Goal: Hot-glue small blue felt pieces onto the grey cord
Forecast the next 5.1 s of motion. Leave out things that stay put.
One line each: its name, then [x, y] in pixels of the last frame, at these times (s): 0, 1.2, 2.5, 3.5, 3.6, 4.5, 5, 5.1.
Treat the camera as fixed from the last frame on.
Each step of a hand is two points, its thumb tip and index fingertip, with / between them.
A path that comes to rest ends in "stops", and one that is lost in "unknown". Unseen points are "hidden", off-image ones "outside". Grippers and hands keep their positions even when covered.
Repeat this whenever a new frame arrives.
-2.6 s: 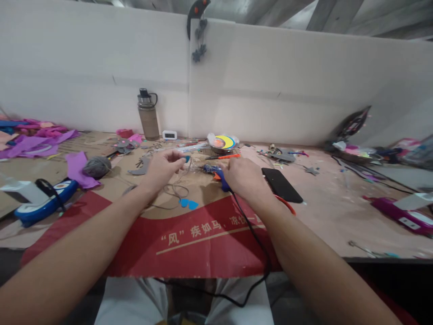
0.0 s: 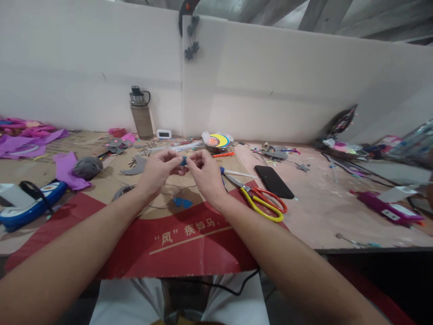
small blue felt piece: [184, 161] [186, 165] [186, 165] [182, 162] [176, 156] [162, 140] [155, 137] [154, 137]
grey cord: [170, 190] [169, 197] [170, 192] [167, 186] [166, 184] [169, 176] [163, 182] [163, 182]
left hand: [186, 158]/[181, 160] [189, 161]/[185, 164] [189, 162]/[185, 164] [182, 158]/[177, 158] [178, 154]/[173, 154] [156, 144]/[158, 140] [151, 140]/[152, 137] [149, 140]/[150, 137]
right hand: [187, 159]/[191, 161] [192, 162]/[193, 165] [191, 164]/[191, 164] [189, 162]/[189, 165] [188, 163]/[187, 167] [175, 185]/[177, 193] [175, 190]/[177, 196] [174, 192]/[176, 197]

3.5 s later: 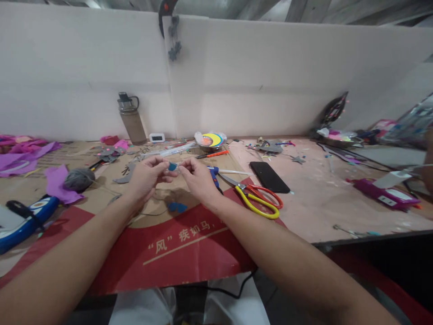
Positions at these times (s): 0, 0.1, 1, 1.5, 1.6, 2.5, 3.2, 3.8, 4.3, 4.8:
blue hot glue gun: [214, 173] [214, 173] [214, 173] [214, 173] [214, 173] [205, 172] [201, 145] [183, 156] stops
small blue felt piece: [173, 167] [166, 162] [150, 147] [144, 144] [143, 144] [150, 148] [153, 152] [155, 153] stops
grey cord: [159, 193] [158, 191] [161, 182] [155, 189] [156, 189] [158, 191] stops
left hand: [172, 163]/[167, 164] [168, 160]/[163, 159] [145, 151]/[147, 147] [139, 147]/[140, 144] [138, 147]/[138, 144] [145, 148]/[142, 147] [148, 150]/[146, 152] [152, 151]/[148, 153] stops
right hand: [180, 166]/[180, 169] [179, 167]/[178, 171] [168, 191]/[170, 199] [168, 196]/[171, 202] [167, 198]/[170, 203] [204, 176]/[209, 177] [198, 158]/[197, 152] [181, 171]/[180, 162] stops

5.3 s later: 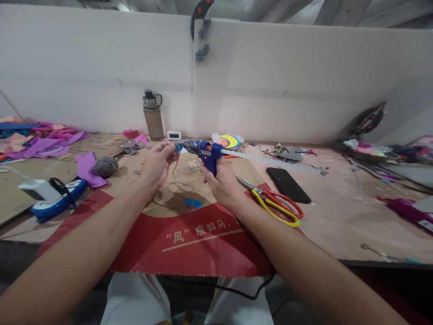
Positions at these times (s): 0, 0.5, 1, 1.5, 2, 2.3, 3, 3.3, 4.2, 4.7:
blue hot glue gun: [208, 153] [209, 152] [217, 158] [231, 169] [231, 169] [231, 169] hidden hidden hidden hidden
small blue felt piece: [179, 147] [178, 146] [180, 149] [185, 152] [189, 155] [190, 156] [193, 159] [194, 159] [194, 160] [197, 160]
left hand: [176, 146]/[174, 147] [175, 145]/[172, 147] [178, 146]/[176, 149] [186, 156]/[188, 155] [187, 153]/[184, 155] [189, 154]/[186, 157] [190, 155]/[187, 155] [193, 156]/[189, 156] [193, 156]/[189, 156] [198, 160]/[195, 157]
right hand: [202, 167]/[201, 160] [203, 166]/[201, 162] [210, 166]/[214, 168] [197, 157]/[205, 153] [194, 159]/[199, 162] [196, 158]/[202, 162] [199, 154]/[200, 159] [200, 156]/[201, 161] [200, 157]/[201, 162] [202, 158]/[203, 162]

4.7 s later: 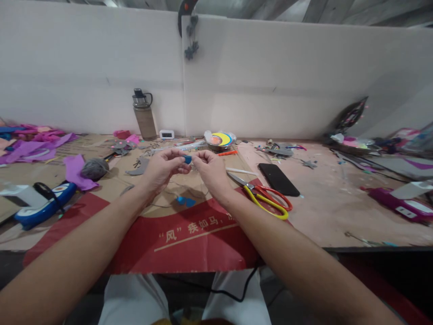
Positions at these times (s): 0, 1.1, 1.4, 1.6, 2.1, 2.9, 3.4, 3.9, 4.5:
small blue felt piece: [188, 160] [188, 163] [189, 163] [191, 163] [192, 162] [189, 168] [188, 167] [192, 169] [185, 166]
left hand: [188, 159]/[186, 157] [189, 160]/[188, 162] [190, 161]/[190, 161] [191, 161]/[190, 159] [192, 162]/[192, 162] [189, 166]/[189, 167] [187, 163]/[187, 165] [194, 165]/[194, 166] [185, 164]/[184, 165]

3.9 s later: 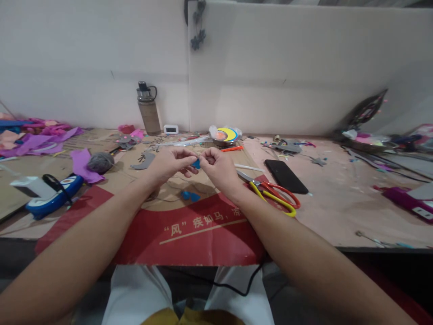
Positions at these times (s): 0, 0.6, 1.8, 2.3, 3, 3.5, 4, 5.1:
blue hot glue gun: hidden [227, 163] [227, 163] [227, 163] [216, 163] [215, 135] [206, 139] [204, 141]
small blue felt piece: [197, 163] [190, 160] [124, 125] [117, 126] [165, 137] [172, 138] [174, 140] [176, 141]
grey cord: [175, 189] [174, 188] [175, 157] [146, 191] [166, 207] stops
left hand: [199, 159]/[199, 160] [190, 158]/[188, 159] [121, 124]/[117, 129] [114, 119]/[111, 132] [162, 135]/[159, 135] [168, 136]/[166, 139] [171, 139]/[169, 140] [175, 140]/[172, 143]
right hand: [200, 158]/[202, 162] [195, 159]/[196, 159] [193, 165]/[189, 168] [231, 151]/[214, 165] [217, 172]/[218, 173] [209, 154]/[211, 144] [203, 157]/[203, 150] [200, 159]/[200, 148]

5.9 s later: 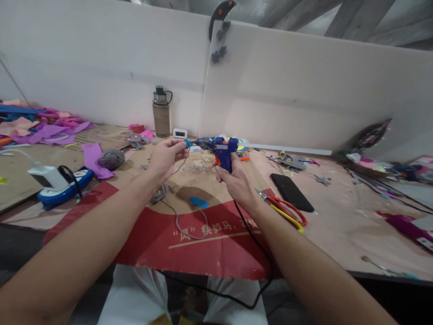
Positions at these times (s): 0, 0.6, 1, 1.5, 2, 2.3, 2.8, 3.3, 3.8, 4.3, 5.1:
blue hot glue gun: [223, 148] [223, 148] [224, 148] [223, 148] [221, 159] [227, 162] [239, 169] [239, 169] [239, 169] hidden hidden
small blue felt piece: [188, 144] [189, 145] [190, 144] [188, 142] [194, 148] [198, 151] [205, 157] [209, 157] [206, 159] stops
left hand: [187, 142]/[185, 143] [190, 144]/[187, 146] [188, 143]/[185, 144] [186, 141]/[183, 142] [191, 149]/[189, 149] [196, 155]/[197, 154] [203, 157]/[203, 154] [207, 158]/[206, 158] [207, 156]/[204, 158] [209, 157]/[209, 157] [208, 155]/[203, 158]
right hand: [216, 166]/[217, 155] [217, 165]/[216, 156] [217, 165]/[216, 153] [217, 166]/[216, 153] [221, 171]/[224, 169] [215, 160]/[221, 159] [202, 161]/[211, 159] [207, 160]/[208, 164] [211, 161]/[214, 161] stops

